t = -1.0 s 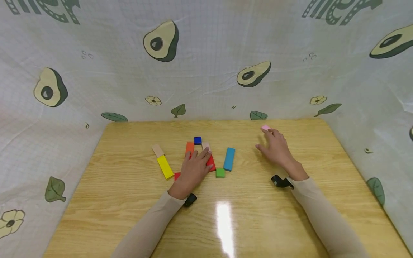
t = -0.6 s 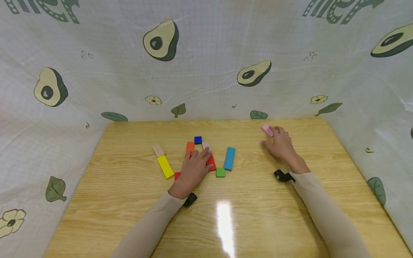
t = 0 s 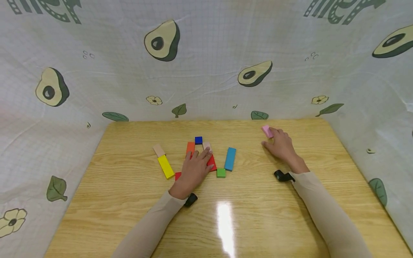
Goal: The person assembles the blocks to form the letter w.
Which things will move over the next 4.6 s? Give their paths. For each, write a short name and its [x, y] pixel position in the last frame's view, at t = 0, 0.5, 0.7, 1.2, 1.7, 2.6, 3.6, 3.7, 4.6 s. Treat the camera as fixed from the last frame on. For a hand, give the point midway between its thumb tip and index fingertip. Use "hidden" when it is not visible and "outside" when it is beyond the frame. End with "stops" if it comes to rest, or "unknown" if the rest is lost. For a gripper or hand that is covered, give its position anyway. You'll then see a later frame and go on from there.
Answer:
pink rectangular block: [268, 131] [266, 132] [266, 132] [260, 135] [245, 138] [234, 140] stops
right hand: [270, 135] [270, 133] [269, 132] [262, 135] [246, 138] [234, 141] stops

